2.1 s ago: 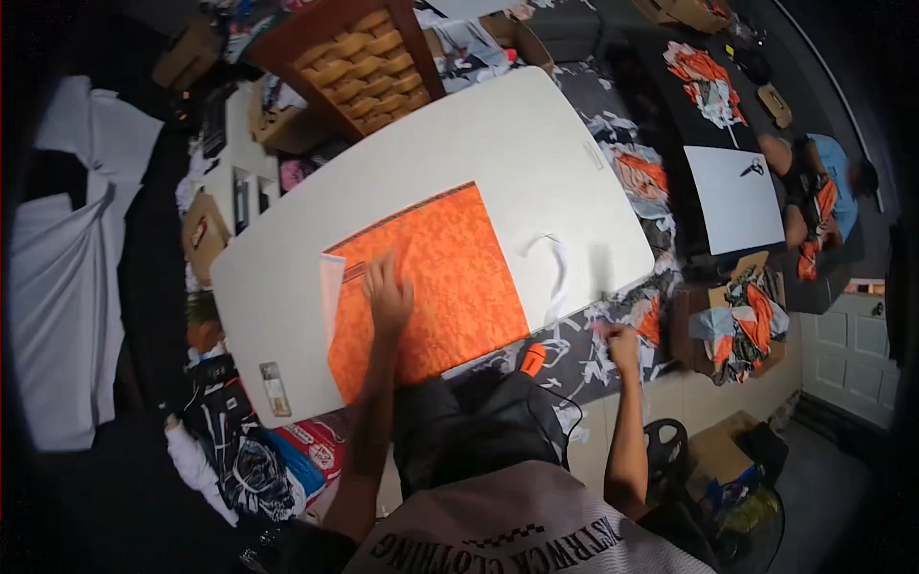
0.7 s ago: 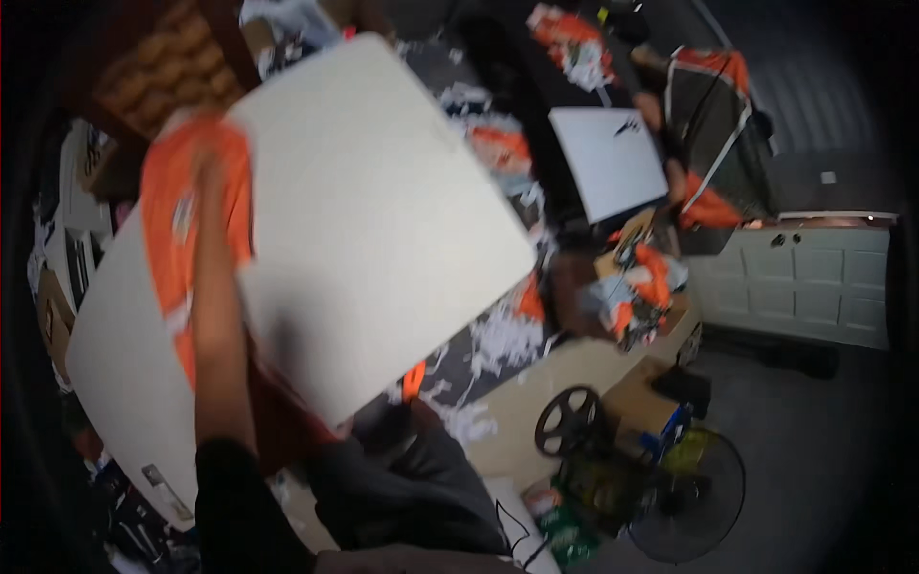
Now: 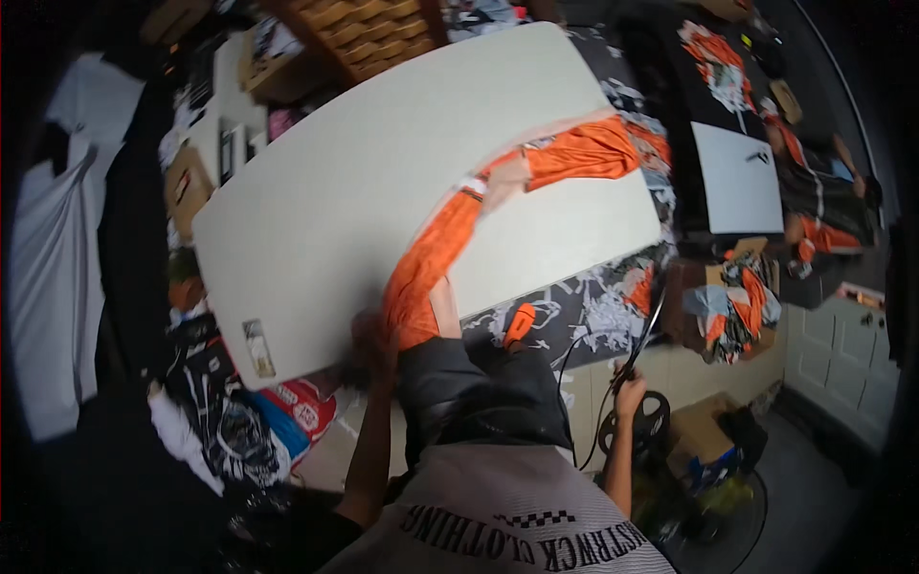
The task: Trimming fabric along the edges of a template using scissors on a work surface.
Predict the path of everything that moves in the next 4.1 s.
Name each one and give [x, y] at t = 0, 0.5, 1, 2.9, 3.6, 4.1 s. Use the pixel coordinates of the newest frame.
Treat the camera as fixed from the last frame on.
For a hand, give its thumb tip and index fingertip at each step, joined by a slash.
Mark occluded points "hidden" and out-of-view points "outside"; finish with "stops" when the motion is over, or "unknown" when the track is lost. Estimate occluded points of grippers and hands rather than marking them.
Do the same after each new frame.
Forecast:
large black-handled scissors: [639, 349] [631, 383] [579, 208] [642, 143] [705, 149] [640, 170]
orange printed fabric with gray camouflage end: [452, 230] [394, 158] [392, 152] [410, 135] [432, 130] [407, 167]
left hand: [388, 323]/[371, 311] [278, 127]/[261, 113] [286, 286]/[284, 283] [266, 269]/[260, 246] [218, 269]/[218, 260] [244, 306]/[239, 285]
right hand: [617, 367]/[614, 374] [619, 400]/[615, 401] [579, 248]/[586, 233] [666, 180]/[664, 162] [699, 172]/[702, 153] [651, 209]/[652, 192]

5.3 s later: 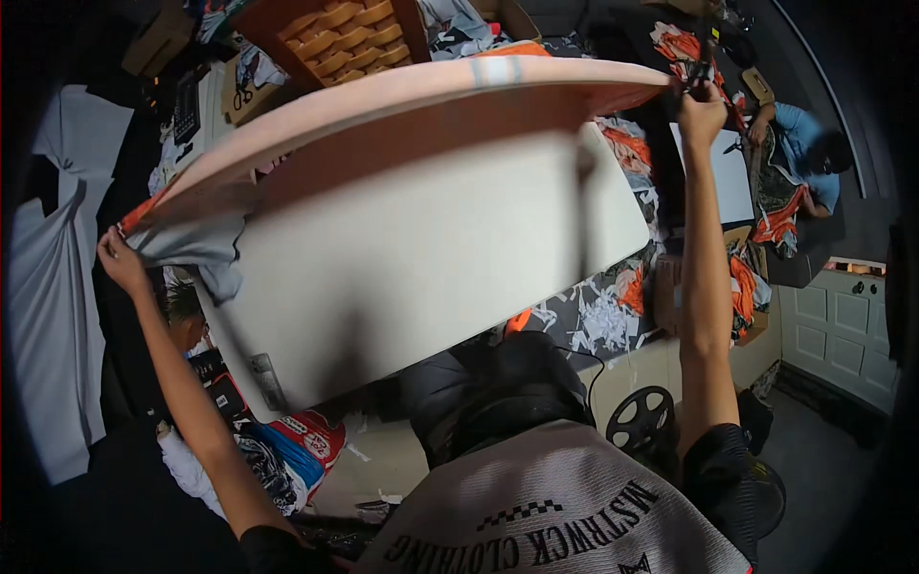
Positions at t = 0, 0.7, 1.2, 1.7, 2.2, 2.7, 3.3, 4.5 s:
large black-handled scissors: [702, 69] [663, 151] [636, 244] [538, 329] [528, 318] [526, 313] [525, 316] [522, 290]
orange printed fabric with gray camouflage end: [388, 98] [395, 159] [397, 209] [388, 214] [384, 226] [382, 235] hidden hidden
left hand: [114, 233]/[114, 233] [214, 320]/[212, 303] [267, 363]/[246, 341] [471, 275]/[445, 244] [496, 276]/[446, 243] [498, 275]/[447, 242] unknown
right hand: [681, 86]/[685, 87] [655, 186]/[655, 182] [619, 265]/[618, 271] [539, 363]/[545, 376] [524, 345]/[532, 354] [524, 343]/[536, 353] [524, 345]/[536, 357] [515, 309]/[528, 323]

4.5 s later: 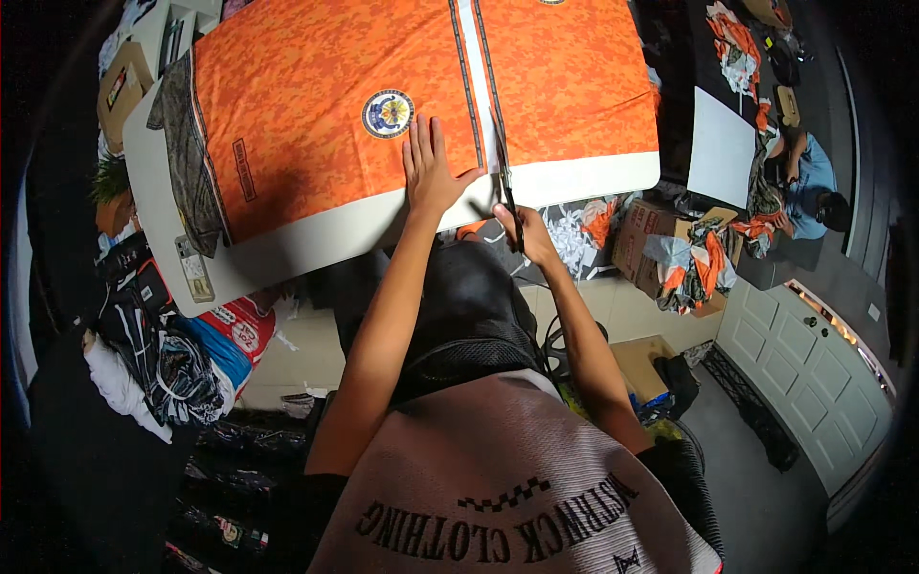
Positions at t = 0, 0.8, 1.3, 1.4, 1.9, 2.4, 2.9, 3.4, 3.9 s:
large black-handled scissors: [508, 189] [506, 176] [504, 153] [505, 153] [504, 155] [501, 142] [499, 130] [495, 111] [493, 105]
right hand: [496, 209]/[506, 228] [495, 203]/[504, 224] [491, 179]/[501, 203] [492, 178]/[502, 202] [489, 179]/[499, 203] [486, 164]/[495, 192] [487, 155]/[493, 183] [484, 136]/[493, 166] [480, 127]/[492, 160]

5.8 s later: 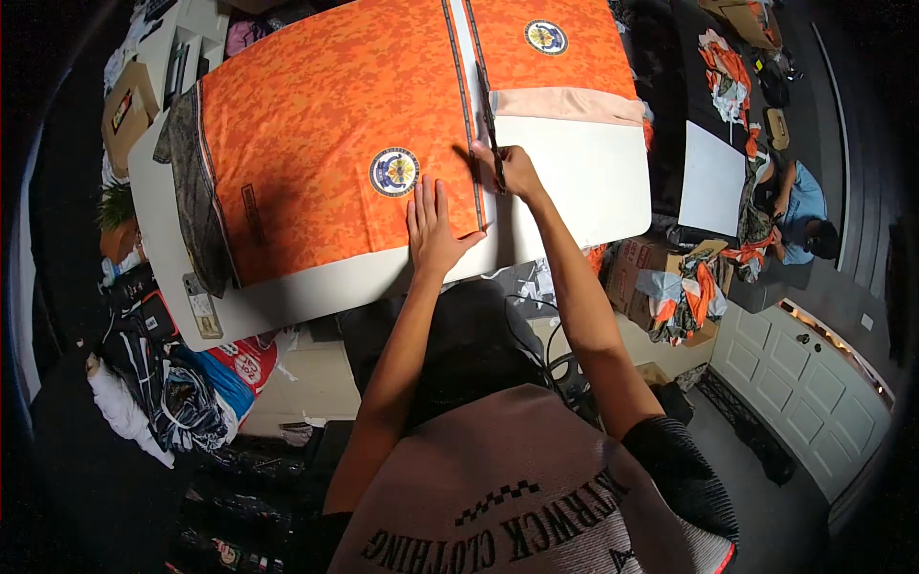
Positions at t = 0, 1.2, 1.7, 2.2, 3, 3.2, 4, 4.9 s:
large black-handled scissors: [491, 132] [485, 92] [488, 89] [488, 91] [485, 85] [485, 86] [484, 80] [481, 63]
right hand: [477, 144]/[489, 177] [471, 100]/[484, 133] [472, 93]/[485, 130] [471, 93]/[483, 130] [470, 91]/[478, 122] [469, 93]/[479, 125] [470, 86]/[482, 121] [470, 66]/[484, 103]

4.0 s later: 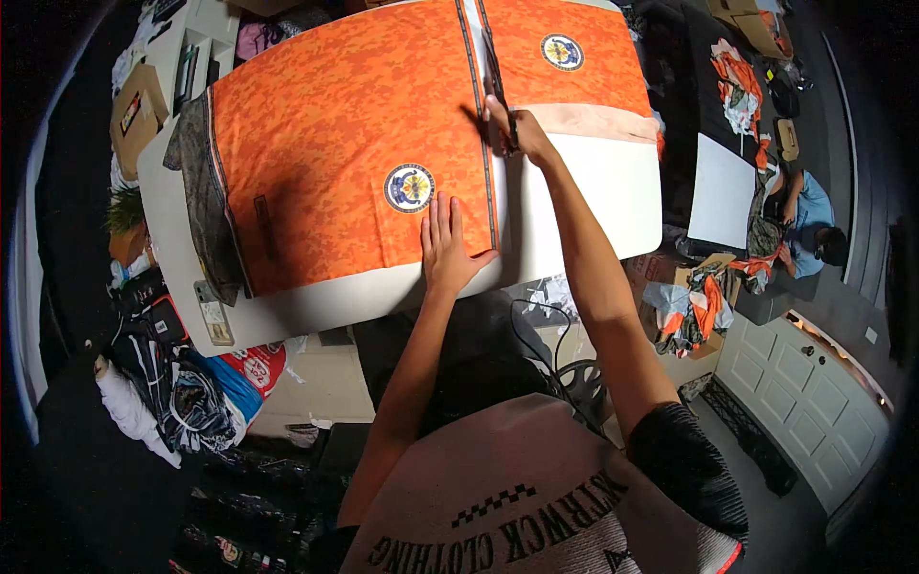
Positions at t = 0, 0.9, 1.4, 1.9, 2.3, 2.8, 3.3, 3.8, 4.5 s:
large black-handled scissors: [500, 95] [497, 76] [497, 66] [498, 56] [495, 55] [516, 51] [634, 232] [570, 311] [603, 338]
orange printed fabric with gray camouflage end: hidden [346, 153] [345, 150] [346, 146] [345, 145] [344, 151] [343, 157] [344, 174] [344, 174]
orange fabric panel with round logo: hidden hidden hidden hidden hidden [577, 64] [662, 136] [660, 178] [660, 178]
right hand: [485, 100]/[497, 135] [485, 80]/[499, 117] [485, 71]/[503, 107] [485, 57]/[502, 93] [481, 58]/[501, 88] [504, 48]/[514, 87] [649, 217]/[632, 232] [563, 315]/[556, 331] [582, 350]/[575, 360]

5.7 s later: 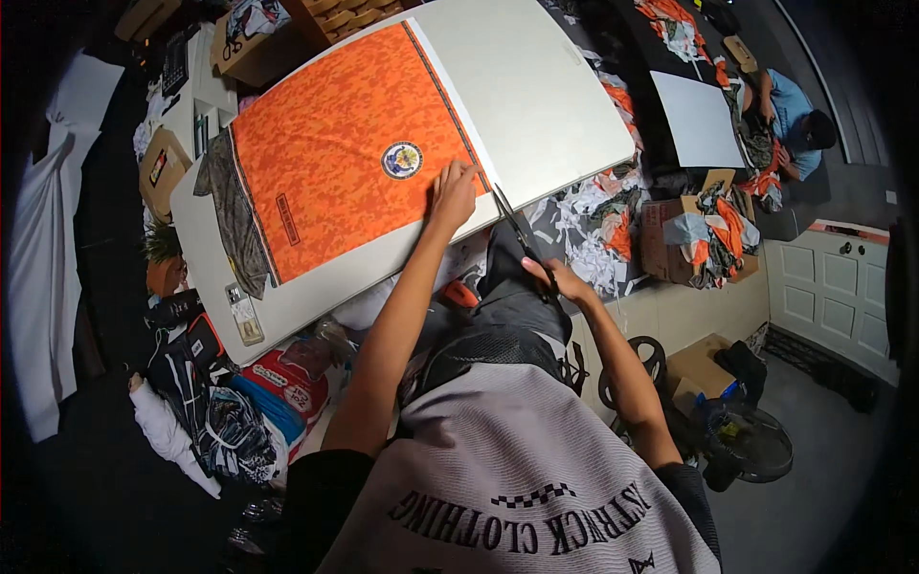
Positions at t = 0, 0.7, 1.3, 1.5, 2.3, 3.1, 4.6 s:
large black-handled scissors: [526, 244] [511, 243] [507, 230] [509, 231] [504, 231] [530, 237] [508, 218]
orange printed fabric with gray camouflage end: [350, 151] [353, 154] [352, 165] [353, 167] [352, 169] [357, 170] [359, 173]
left hand: [468, 187]/[478, 166] [473, 191]/[487, 175] [473, 191]/[489, 173] [475, 191]/[490, 172] [475, 193]/[489, 172] [512, 229]/[515, 196] [508, 229]/[514, 196]
right hand: [523, 260]/[541, 288] [516, 271]/[529, 288] [506, 264]/[517, 280] [505, 265]/[516, 280] [502, 266]/[516, 283] [530, 259]/[542, 292] [505, 238]/[522, 265]

